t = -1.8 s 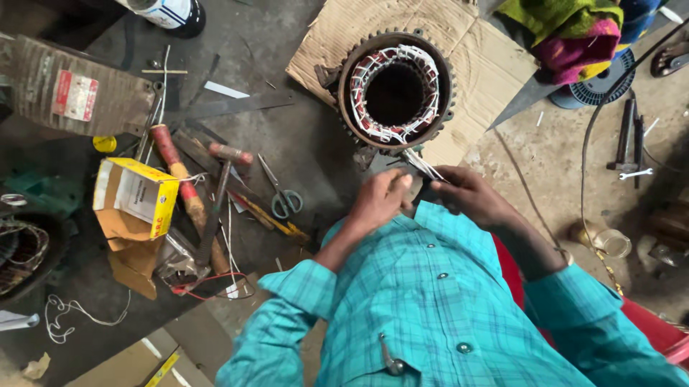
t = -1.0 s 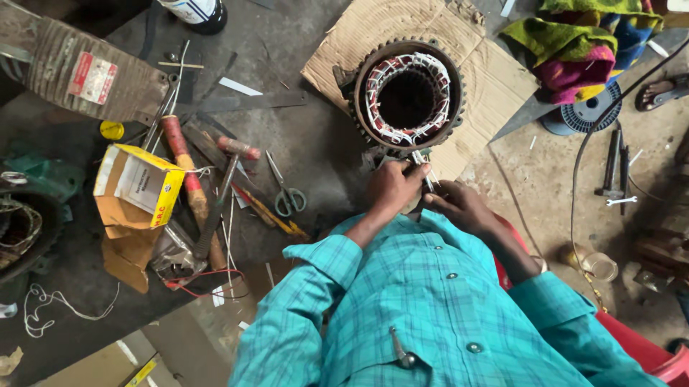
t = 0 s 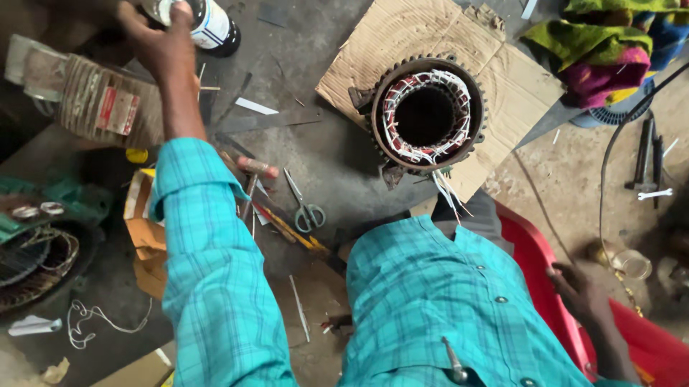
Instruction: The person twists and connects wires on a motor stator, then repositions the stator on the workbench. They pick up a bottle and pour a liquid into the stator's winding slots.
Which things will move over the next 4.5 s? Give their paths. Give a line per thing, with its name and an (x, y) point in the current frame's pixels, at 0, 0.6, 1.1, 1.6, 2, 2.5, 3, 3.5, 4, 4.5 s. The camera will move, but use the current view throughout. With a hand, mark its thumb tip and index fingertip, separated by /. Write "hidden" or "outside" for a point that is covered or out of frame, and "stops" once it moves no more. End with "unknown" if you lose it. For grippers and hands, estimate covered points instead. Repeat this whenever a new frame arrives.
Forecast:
clear plastic bottle with yellow neck: (196, 19) (194, 8) (281, 63) (564, 171) (593, 191) (625, 182) (595, 177) (572, 141) (563, 154) (554, 151)
left hand: (182, 2)/outside outside (304, 82)/(260, 40) (441, 253)/(439, 204) (319, 224)/(314, 212) (346, 235)/(340, 220) (360, 264)/(352, 250) (373, 320)/(363, 311) (351, 320)/(348, 312) (348, 300)/(347, 293)
right hand: (550, 272)/(554, 267) (553, 310)/(548, 314) (559, 192)/(506, 171) (671, 194)/(581, 155) (666, 194)/(586, 171) outside/(619, 166) (673, 171)/(597, 142) (630, 117)/(555, 87) (601, 128)/(548, 96) (599, 130)/(548, 90)

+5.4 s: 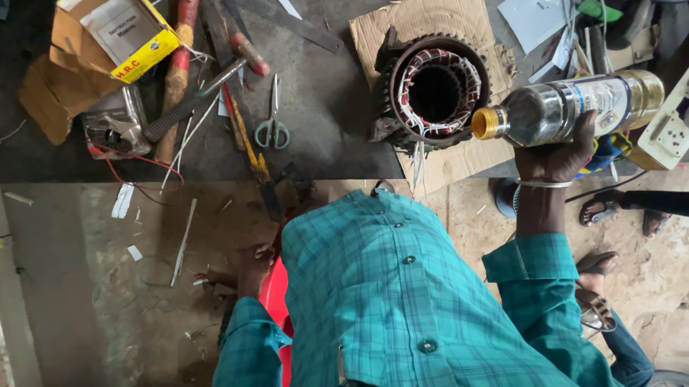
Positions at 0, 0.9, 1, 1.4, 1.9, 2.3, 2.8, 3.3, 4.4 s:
clear plastic bottle with yellow neck: (573, 109) (592, 96) (597, 98) (608, 90) (618, 70) (614, 60) (616, 54) (615, 37) (642, 1)
left hand: (275, 244)/(277, 243) (272, 247)/(272, 242) (272, 246)/(272, 242) (273, 246)/(272, 241) (274, 250)/(272, 244) (271, 251)/(269, 246) (270, 252)/(268, 247) (270, 255)/(268, 250) (269, 262)/(265, 252)
right hand: (599, 118)/(573, 82) (624, 104)/(587, 74) (628, 105)/(591, 79) (643, 97)/(612, 65) (656, 82)/(625, 46) (659, 69)/(624, 34) (657, 60)/(626, 25) (658, 43)/(622, 11) (647, 6)/outside

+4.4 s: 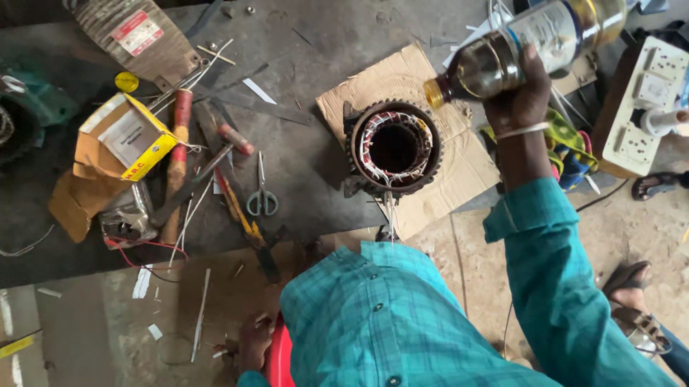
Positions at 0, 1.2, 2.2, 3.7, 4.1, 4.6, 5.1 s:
clear plastic bottle with yellow neck: (530, 47) (515, 39) (499, 42) (472, 72) (487, 80) (486, 83) (493, 89)
left hand: (276, 315)/(272, 306) (276, 309)/(277, 307) (281, 315)/(278, 304) (282, 309)/(279, 300) (279, 308)/(278, 300) (278, 299)/(278, 294) (274, 295)/(276, 292)
right hand: (533, 50)/(510, 38) (525, 36)/(511, 21) (500, 34)/(487, 21) (468, 75)/(460, 55) (481, 83)/(466, 65) (485, 93)/(473, 76) (494, 101)/(488, 73)

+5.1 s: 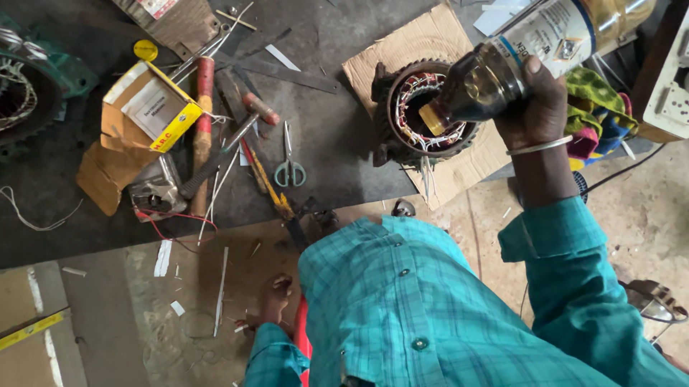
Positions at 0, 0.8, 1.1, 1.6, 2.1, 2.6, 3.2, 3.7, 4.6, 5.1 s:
clear plastic bottle with yellow neck: (536, 54) (551, 54) (568, 66) (588, 68) (591, 68) (588, 67) (595, 67) (593, 56) (546, 10) (527, 16)
left hand: (292, 273)/(294, 269) (293, 275)/(296, 272) (293, 274)/(297, 271) (297, 271)/(299, 266) (299, 273)/(299, 265) (296, 274)/(297, 268) (294, 278)/(296, 273) (296, 286)/(293, 281) (294, 290)/(293, 285) (295, 292)/(291, 286)
right hand: (538, 66)/(530, 37) (550, 67)/(530, 48) (567, 77)/(549, 54) (585, 79)/(569, 55) (587, 81)/(575, 54) (591, 75)/(566, 61) (600, 74)/(579, 56) (607, 53)/(584, 33) (553, 8)/outside (525, 13)/(512, 4)

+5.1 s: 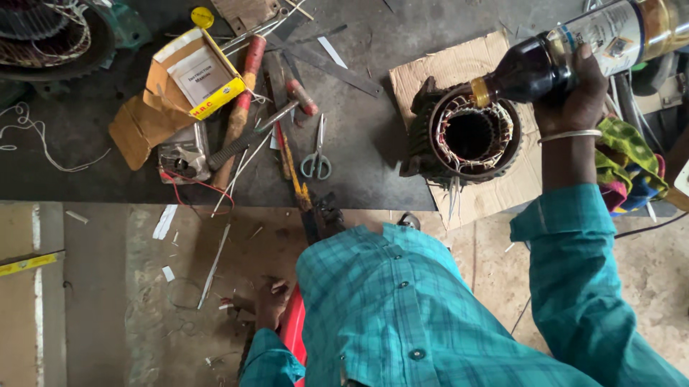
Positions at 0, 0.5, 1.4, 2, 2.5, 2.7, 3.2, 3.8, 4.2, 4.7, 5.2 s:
clear plastic bottle with yellow neck: (587, 52) (562, 77) (553, 62) (570, 47) (569, 85) (573, 91) (576, 102) (592, 106) (589, 100) (577, 88) (600, 100)
left hand: (293, 280)/(290, 273) (293, 278)/(289, 274) (290, 280)/(288, 276) (288, 286)/(287, 282) (293, 275)/(283, 269) (292, 271)/(281, 260) (295, 265)/(281, 257) (295, 265)/(282, 255) (295, 266)/(280, 257) (296, 269)/(280, 259) (301, 270)/(282, 257)
right hand: (587, 48)/(573, 37) (560, 79)/(541, 65) (545, 72)/(536, 56) (558, 51)/(559, 31) (559, 99)/(565, 71) (567, 108)/(568, 80) (565, 118)/(568, 91) (579, 121)/(586, 93) (576, 115)/(581, 87) (565, 105)/(570, 78) (585, 113)/(591, 91)

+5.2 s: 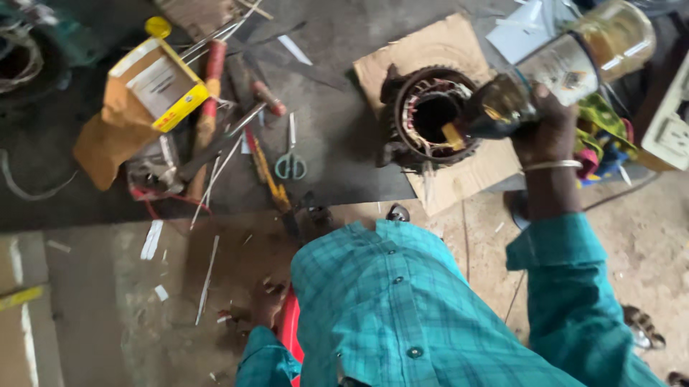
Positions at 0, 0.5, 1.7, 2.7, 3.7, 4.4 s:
clear plastic bottle with yellow neck: (553, 75) (573, 77) (548, 7) (534, 25) (530, 22) (548, 20)
left hand: (290, 276)/(271, 264) (283, 272)/(268, 265) (278, 289)/(267, 278) (281, 286)/(264, 276) (280, 282)/(264, 273) (286, 287)/(267, 275)
right hand: (540, 89)/(545, 68) (556, 87)/(563, 60) (539, 19)/outside (519, 35)/(531, 8) (516, 30)/(525, 5) (536, 26)/(549, 3)

